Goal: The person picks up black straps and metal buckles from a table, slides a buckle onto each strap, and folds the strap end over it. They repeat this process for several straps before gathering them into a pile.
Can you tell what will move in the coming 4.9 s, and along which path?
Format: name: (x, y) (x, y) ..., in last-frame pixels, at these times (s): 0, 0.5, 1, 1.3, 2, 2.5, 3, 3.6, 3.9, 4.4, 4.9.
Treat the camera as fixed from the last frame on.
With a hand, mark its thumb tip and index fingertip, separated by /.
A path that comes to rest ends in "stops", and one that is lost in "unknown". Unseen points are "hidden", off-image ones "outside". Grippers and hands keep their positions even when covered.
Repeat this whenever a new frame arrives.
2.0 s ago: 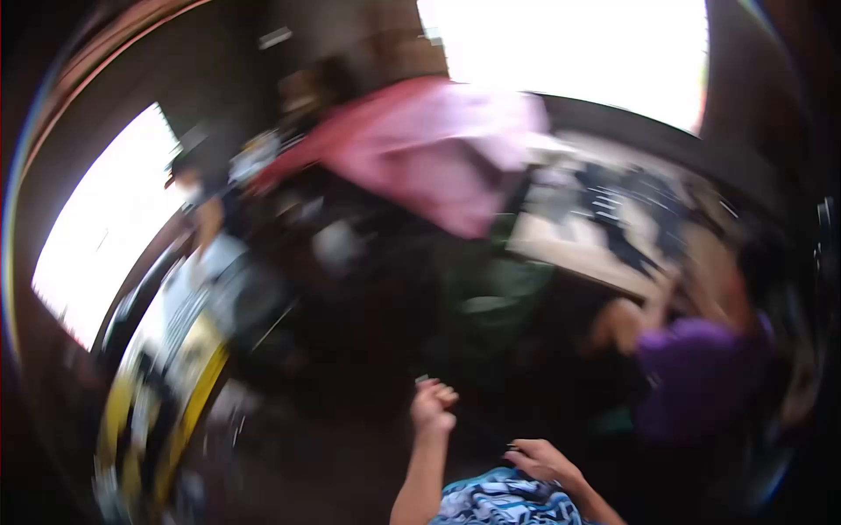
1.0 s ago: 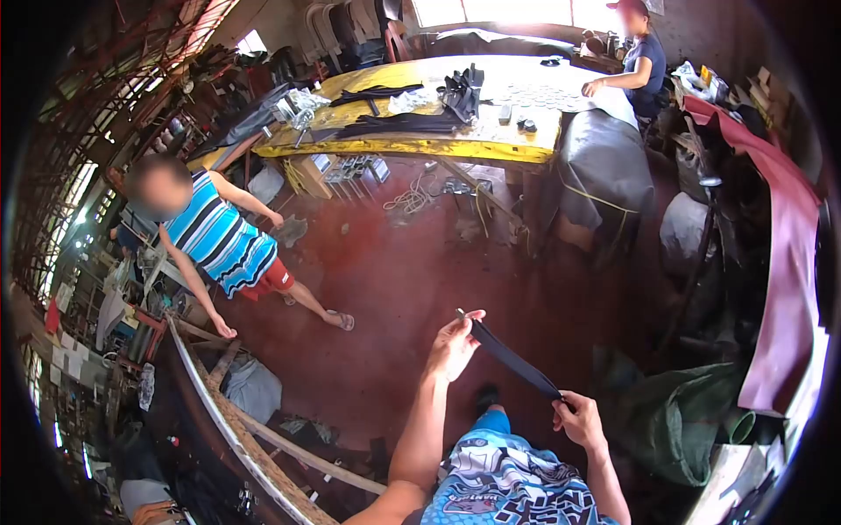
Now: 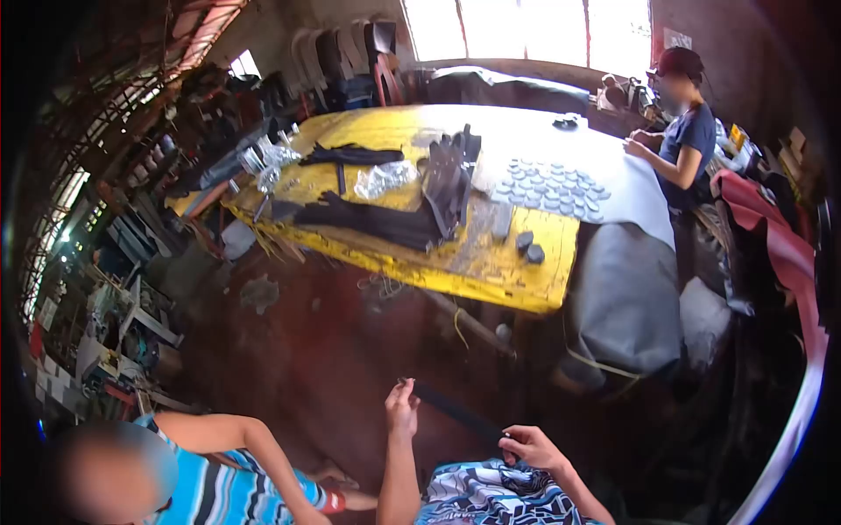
black strap: (457, 411) (480, 310) (389, 141) (403, 115) (413, 159) hidden hidden hidden hidden hidden hidden
black strap: hidden hidden hidden hidden hidden hidden (328, 190) (306, 198) (310, 206) (298, 201) (303, 199)
left hand: (409, 382)/(410, 382) (404, 304)/(406, 306) (363, 271)/(369, 276) (302, 287)/(307, 289) (314, 240)/(317, 242) (326, 221)/(330, 222) (319, 183)/(322, 181) (278, 182)/(277, 188) (274, 188)/(278, 190) (265, 190)/(268, 191) (267, 190)/(268, 189)
right hand: (501, 441)/(496, 442) (551, 276)/(529, 280) (390, 118)/(388, 118) (411, 84)/(413, 83) (395, 196)/(395, 195) (361, 211)/(365, 205) (330, 203)/(334, 194) (353, 209)/(356, 209) (359, 217)/(363, 221) (344, 209)/(348, 208) (352, 211)/(360, 206)

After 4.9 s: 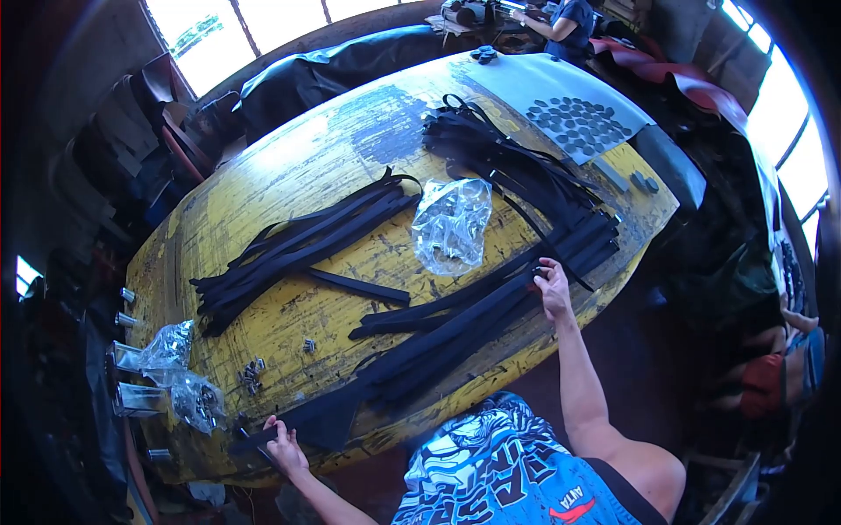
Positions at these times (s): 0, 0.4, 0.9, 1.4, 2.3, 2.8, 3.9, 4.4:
black strap: (418, 354) (430, 341) (410, 352) (329, 395) (323, 403) (332, 405) (352, 398) (316, 411)
small metal buckle: hidden hidden (306, 345) (306, 345) (306, 345) (306, 345) (291, 370) (274, 400)
left hand: (276, 421)/(273, 417) (311, 403)/(306, 398) (299, 410)/(297, 405) (266, 407)/(273, 402) (252, 414)/(248, 401) (268, 404)/(271, 398) (287, 362)/(285, 361) (277, 408)/(263, 386)
right hand: (537, 275)/(540, 259) (562, 251)/(561, 246) (548, 260)/(555, 264) (290, 413)/(283, 402) (292, 414)/(296, 413) (302, 410)/(302, 408) (323, 396)/(324, 391) (302, 406)/(304, 404)

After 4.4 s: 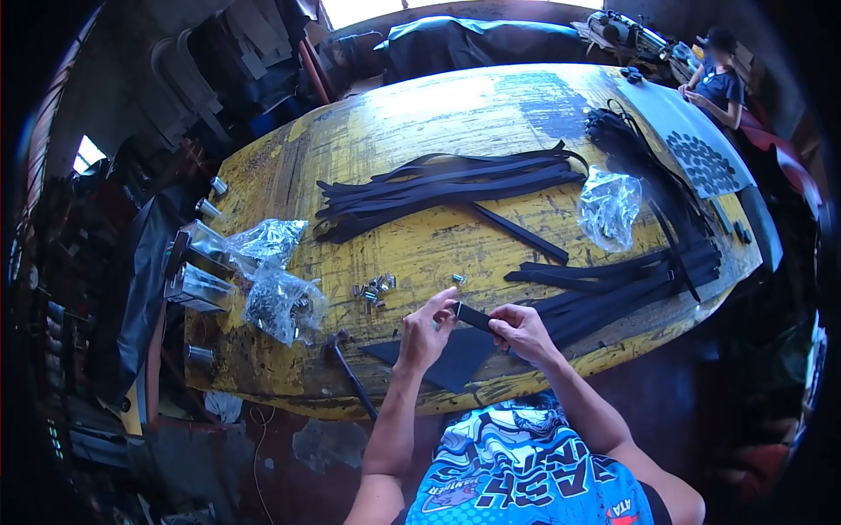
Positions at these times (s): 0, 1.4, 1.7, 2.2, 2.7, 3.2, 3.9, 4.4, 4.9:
black strap: (506, 328) (510, 338) (518, 338) (577, 318) (592, 300) (584, 291) (595, 309) (591, 317) (608, 289)
left hand: (453, 318)/(451, 289) (439, 341)/(423, 320) (434, 345)/(422, 315) (472, 313)/(488, 295) (594, 304)/(588, 309) (599, 300)/(598, 304) (603, 306)/(601, 302) (612, 312)/(614, 290) (593, 311)/(586, 291)
right hand: (490, 321)/(487, 320) (406, 356)/(398, 352) (430, 354)/(425, 350) (621, 315)/(626, 316) (614, 301)/(615, 297) (614, 302)/(611, 294) (622, 300)/(617, 294) (617, 294)/(616, 295) (637, 262)/(642, 257)

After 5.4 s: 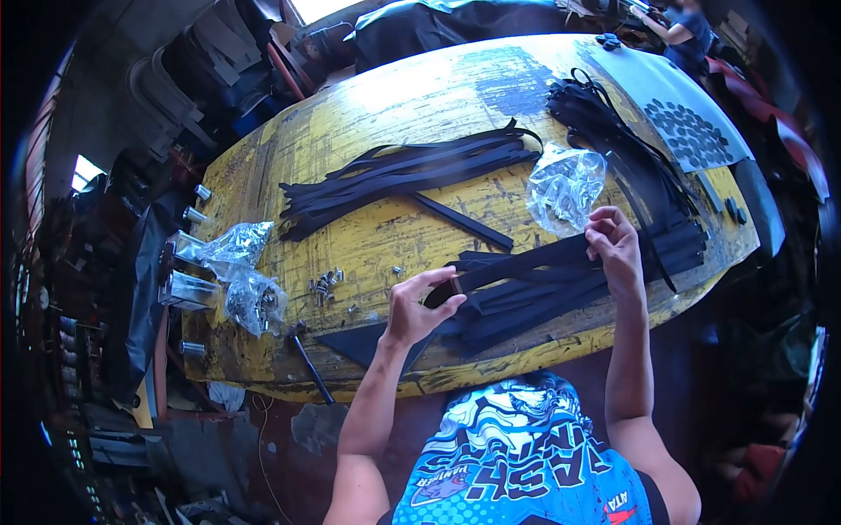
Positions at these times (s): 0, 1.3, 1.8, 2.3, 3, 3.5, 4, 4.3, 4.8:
black strap: (513, 268) (470, 327) (486, 309) (469, 331) (495, 323) (496, 335) (507, 332) (527, 326) (594, 346)
small metal buckle: hidden hidden (481, 331) (415, 300) hidden hidden hidden hidden hidden
left hand: (461, 295)/(452, 271) (496, 360)/(490, 345) (479, 335)/(473, 329) (408, 297)/(407, 296) (528, 371)/(541, 353) (521, 383)/(527, 370) (562, 359)/(558, 346) (574, 344)/(576, 334) (588, 348)/(590, 324)
right hand: (588, 230)/(591, 219) (512, 359)/(510, 358) (504, 350)/(508, 345) (529, 367)/(531, 364) (536, 368)/(535, 370) (543, 380)/(535, 372) (576, 356)/(567, 350) (596, 345)/(586, 339) (637, 337)/(633, 335)

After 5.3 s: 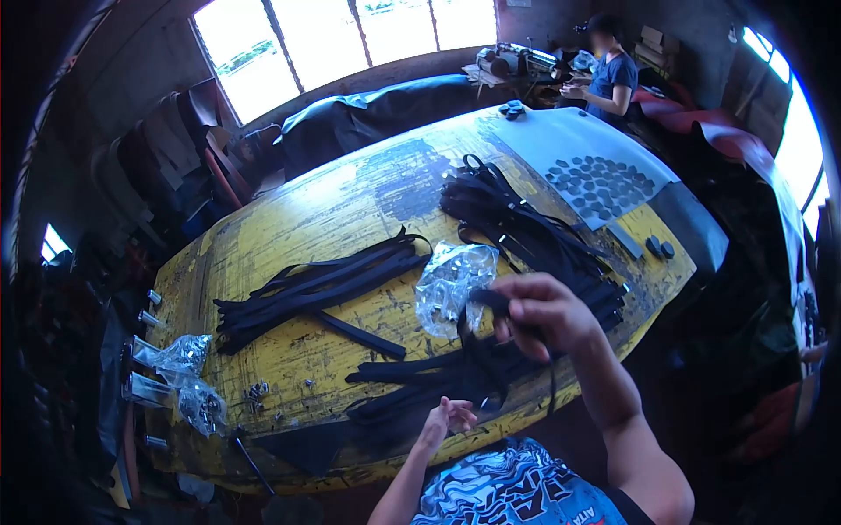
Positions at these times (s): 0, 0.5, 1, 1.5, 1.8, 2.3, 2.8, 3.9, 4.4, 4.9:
black strap: (489, 335) (501, 177) (486, 216) hidden hidden hidden hidden hidden hidden hidden
black strap: hidden hidden hidden (423, 402) (379, 416) (362, 425) (343, 433) (315, 436) (286, 443) (289, 442)
small metal buckle: hidden hidden hidden hidden hidden hidden hidden (240, 422) (243, 444) (246, 445)
left hand: (443, 397)/(470, 405) (424, 430)/(432, 428) (423, 423)/(415, 412) (393, 436)/(386, 424) (296, 453)/(291, 439) (280, 448)/(278, 439) (285, 452)/(288, 447) (242, 428)/(239, 421) (246, 450)/(241, 440) (270, 454)/(268, 446)
right hand: (515, 306)/(483, 298) (510, 164)/(504, 162) (490, 370)/(485, 359) (465, 398)/(458, 378) (452, 393)/(447, 381) (377, 432)/(372, 414) (302, 446)/(294, 434) (284, 447)/(280, 441) (248, 445)/(252, 448) (239, 446)/(236, 440)

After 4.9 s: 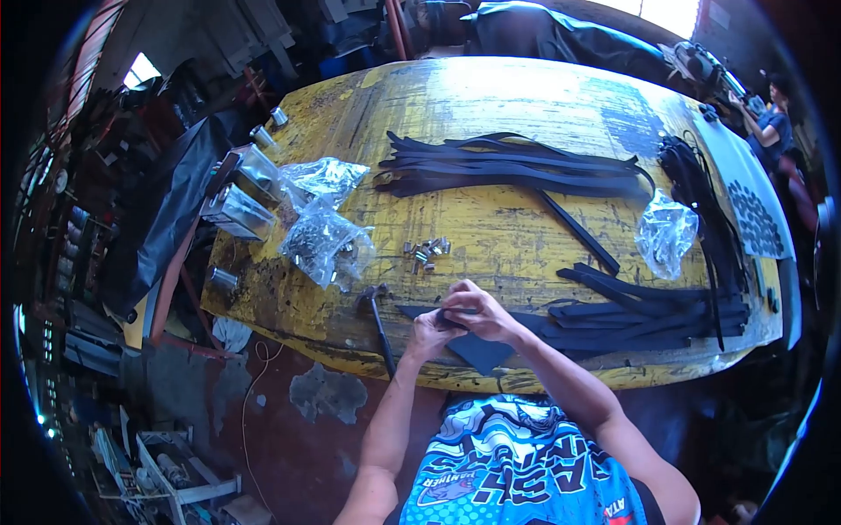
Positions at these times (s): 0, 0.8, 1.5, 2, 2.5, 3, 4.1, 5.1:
black strap: (519, 325) (538, 328) (598, 328) (626, 329) (621, 330) (621, 332) (585, 330) (580, 341)
left hand: (461, 334)/(458, 323) (476, 303)/(480, 283) (593, 324)/(583, 315) (628, 338)/(626, 320) (626, 338)/(626, 318) (625, 343)/(629, 325) (610, 361)/(611, 345) (545, 348)/(550, 333)
right hand: (447, 316)/(442, 307) (508, 308)/(500, 289) (625, 344)/(630, 337) (634, 338)/(637, 320) (639, 328)/(633, 314) (634, 329)/(631, 317) (626, 348)/(629, 334) (614, 355)/(612, 346)

